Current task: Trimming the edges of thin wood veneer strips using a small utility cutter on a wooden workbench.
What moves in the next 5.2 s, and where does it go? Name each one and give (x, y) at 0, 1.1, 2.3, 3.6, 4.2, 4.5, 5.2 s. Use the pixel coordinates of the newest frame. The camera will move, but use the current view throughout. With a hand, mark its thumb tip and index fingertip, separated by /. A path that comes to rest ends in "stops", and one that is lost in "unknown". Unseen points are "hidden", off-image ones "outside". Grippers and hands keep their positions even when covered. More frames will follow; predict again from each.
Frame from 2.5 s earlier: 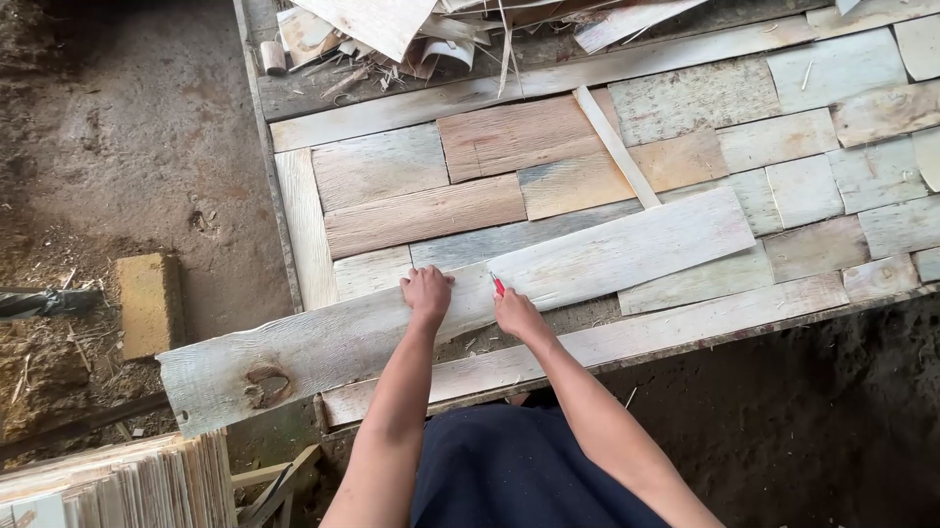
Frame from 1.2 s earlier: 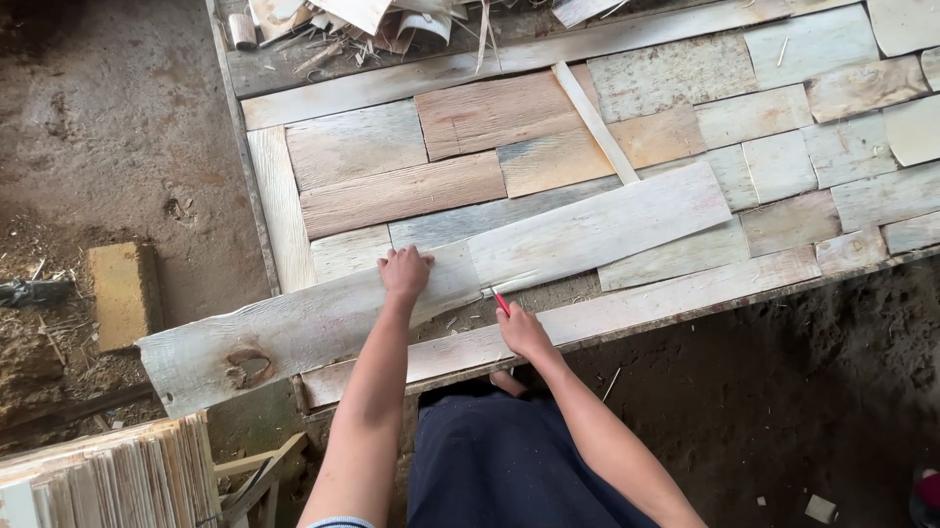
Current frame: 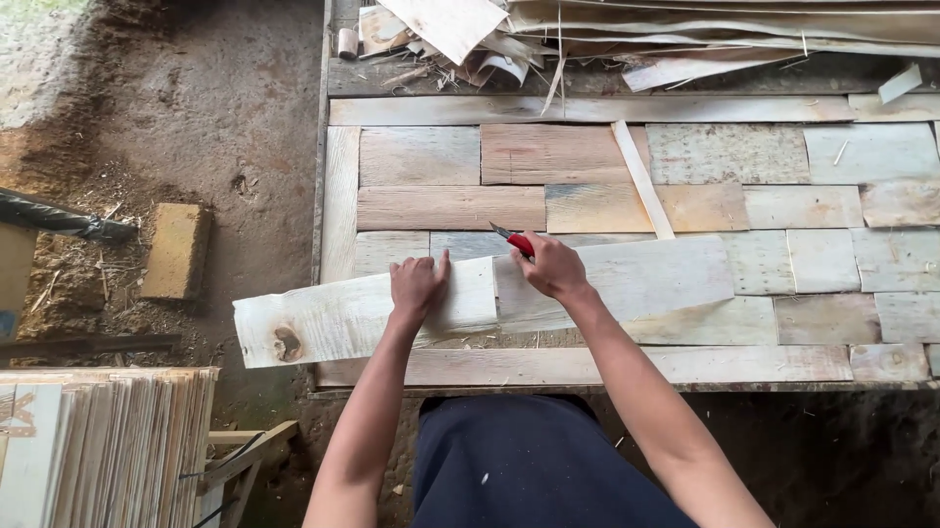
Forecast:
red utility cutter: (517, 242) (556, 243) (548, 244) (534, 308) (534, 275) (547, 252) (571, 271)
pale veneer piece with knot hole: (364, 314) (383, 205) (432, 172) stops
plain pale veneer piece: (617, 282) (710, 240) (568, 276) (434, 271) (463, 249) (475, 250) (561, 316)
left hand: (444, 256)/(434, 277) (514, 141)/(490, 161) (441, 303)/(428, 289) (431, 310)/(450, 312) (425, 242)/(387, 210) (455, 216)/(399, 187) (494, 295)/(454, 269)
right hand: (513, 251)/(523, 252) (557, 256)/(564, 259) (537, 244)/(539, 239) (516, 331)/(509, 316) (495, 299)/(496, 269) (512, 272)/(516, 262) (566, 284)/(576, 291)

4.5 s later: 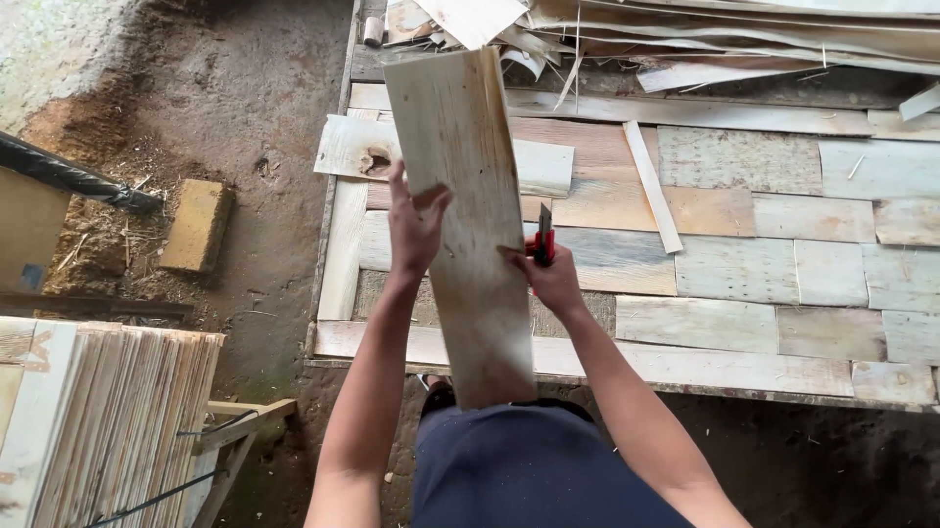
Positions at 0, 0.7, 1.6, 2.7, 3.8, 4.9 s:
red utility cutter: (545, 239) (570, 265) (506, 220) (502, 223) (518, 240) (545, 259)
plain pale veneer piece: (470, 223) (557, 309) (548, 295) (555, 299) stops
left hand: (455, 191)/(404, 161) (493, 283)/(456, 255) (504, 259)/(483, 230) (514, 270)/(485, 234) stops
right hand: (509, 255)/(514, 247) (564, 278)/(573, 285) (507, 233)/(516, 230) (504, 237)/(513, 231) (524, 255)/(532, 249) (550, 273)/(557, 268)

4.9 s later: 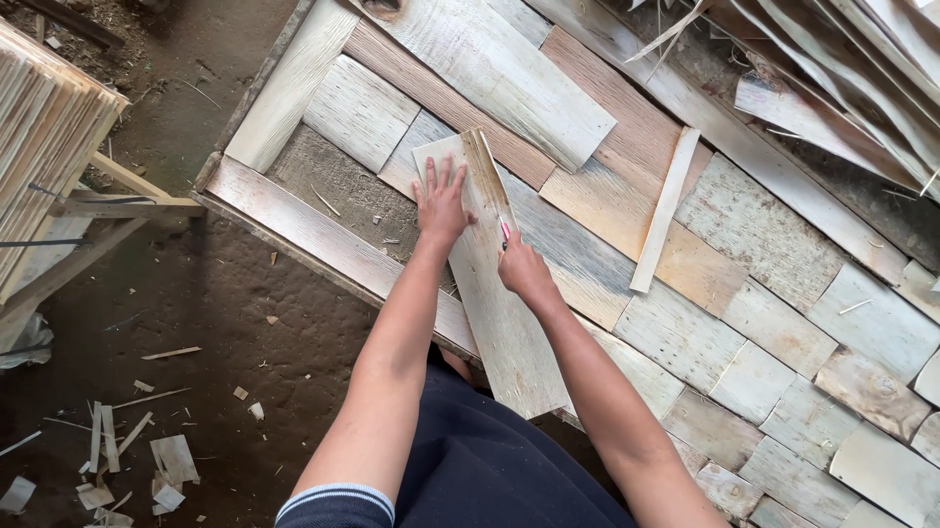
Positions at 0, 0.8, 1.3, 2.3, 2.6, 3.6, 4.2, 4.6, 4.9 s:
red utility cutter: (505, 232) (511, 234) (546, 176) (546, 118) (546, 112) (538, 134) (530, 153) (525, 169) (524, 168)
plain pale veneer piece: (496, 276) (499, 281) (509, 220) (503, 153) stops
left hand: (474, 218)/(462, 165) (470, 263)/(462, 244) (482, 181)/(479, 157) (509, 137)/(526, 101) (508, 152)/(532, 115) (508, 155)/(529, 116) (506, 157)/(528, 117) (506, 156)/(527, 117) (503, 163)/(523, 128)
right hand: (501, 250)/(513, 248) (501, 255)/(514, 252) (537, 189)/(543, 200) (535, 123)/(540, 137) (531, 116)/(541, 132) (527, 140)/(538, 151) (522, 159)/(527, 169) (518, 174)/(522, 185) (514, 174)/(520, 186)

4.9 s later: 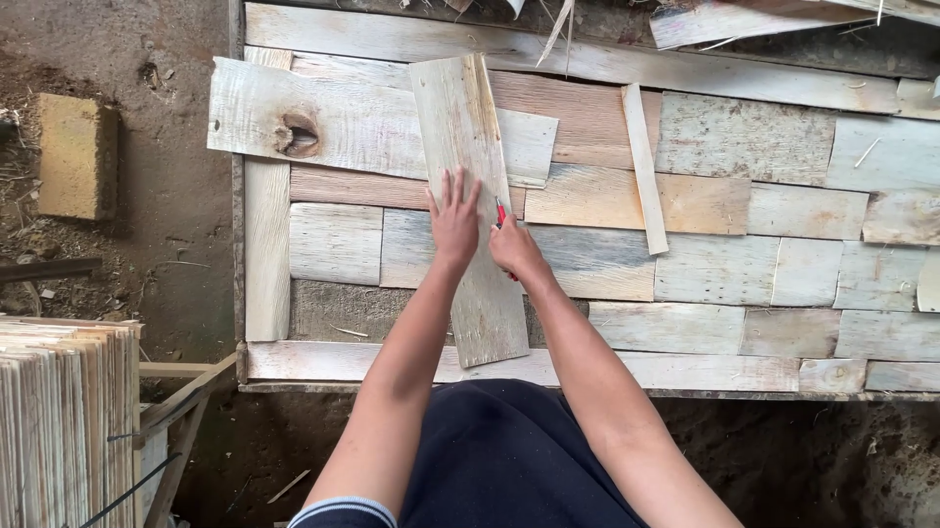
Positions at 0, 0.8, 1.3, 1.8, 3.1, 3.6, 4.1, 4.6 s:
red utility cutter: (501, 214) (504, 232) (506, 249) (506, 260) (510, 291) (513, 303) (513, 310) (516, 327)
left hand: (480, 217)/(480, 180) (488, 262)/(489, 220) (485, 270)/(490, 226) (490, 291)/(488, 246) (492, 308)/(491, 266) (499, 320)/(500, 282) (495, 328)/(500, 289) (500, 328)/(499, 289)
right hand: (495, 226)/(505, 230) (496, 247)/(507, 247) (496, 265)/(507, 265) (496, 276)/(507, 275) (500, 308)/(512, 304) (505, 320)/(515, 316) (508, 323)/(518, 321) (511, 342)/(521, 338)

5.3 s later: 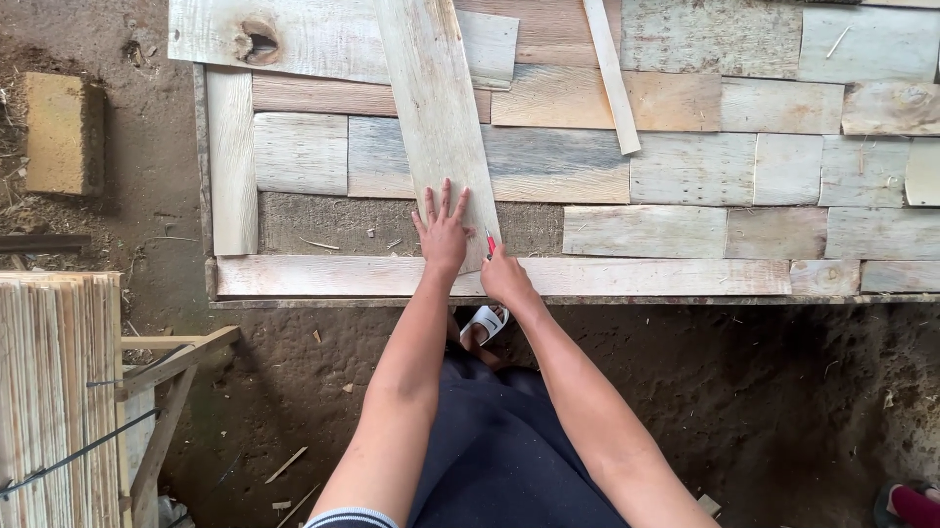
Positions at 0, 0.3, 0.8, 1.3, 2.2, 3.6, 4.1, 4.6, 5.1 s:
red utility cutter: (491, 245) (492, 257) (499, 271) (501, 280) (554, 262) (608, 225) stops
plain pale veneer piece: (438, 113) (437, 113) (439, 112) (443, 117) (439, 113) (436, 117) (473, 94) (477, 89) (473, 106)
left hand: (473, 233)/(467, 189) (473, 232)/(467, 189) (473, 232)/(467, 189) (474, 232)/(468, 189) (476, 231)/(469, 188) (424, 130)/(404, 124) (463, 123)/(443, 116) (474, 127)/(450, 117) (467, 128)/(443, 113)
right hand: (484, 260)/(497, 257) (486, 270)/(499, 268) (492, 284)/(503, 285) (494, 293)/(506, 295) (542, 273)/(546, 278) (488, 149)/(484, 154) (514, 110)/(502, 117) (514, 132)/(524, 128) (524, 121)/(528, 117)

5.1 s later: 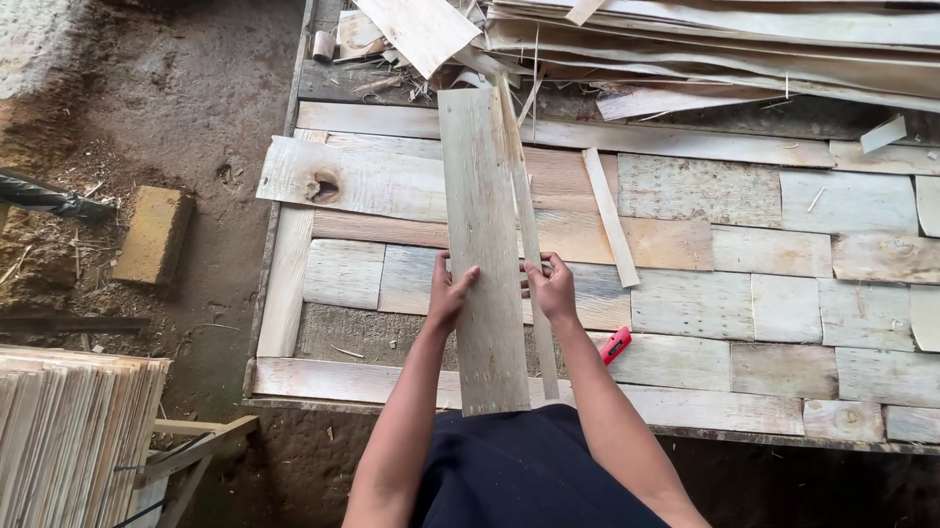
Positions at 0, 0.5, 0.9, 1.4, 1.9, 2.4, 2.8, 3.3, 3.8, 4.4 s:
red utility cutter: (613, 348) (613, 348) (613, 348) (613, 348) (600, 363) (610, 366) (560, 393) (607, 384) (595, 372) (581, 366)
plain pale veneer piece: (483, 249) (434, 253) (429, 262) (405, 254) (379, 280) (366, 296) (364, 338) (452, 362) (443, 362) (437, 356)
narrow veneer strip with brown tip: (530, 242) (594, 242) (661, 251) (716, 249) stops
left hand: (478, 266)/(459, 253) (431, 263)/(413, 261) (416, 266)/(412, 269) (418, 277)/(401, 272) (396, 298)/(379, 294) (384, 308)/(379, 298) (380, 311)/(395, 284) (302, 359)/(295, 357) (323, 363)/(300, 355) (315, 352)/(297, 345)
right hand: (526, 262)/(529, 259) (589, 255)/(590, 247) (660, 248)/(669, 245) (583, 298)/(575, 296) (614, 372)/(594, 356) (603, 356)/(607, 353) (534, 377)/(541, 377) (584, 371)/(594, 364) (572, 363)/(584, 357) (564, 362)/(574, 356)

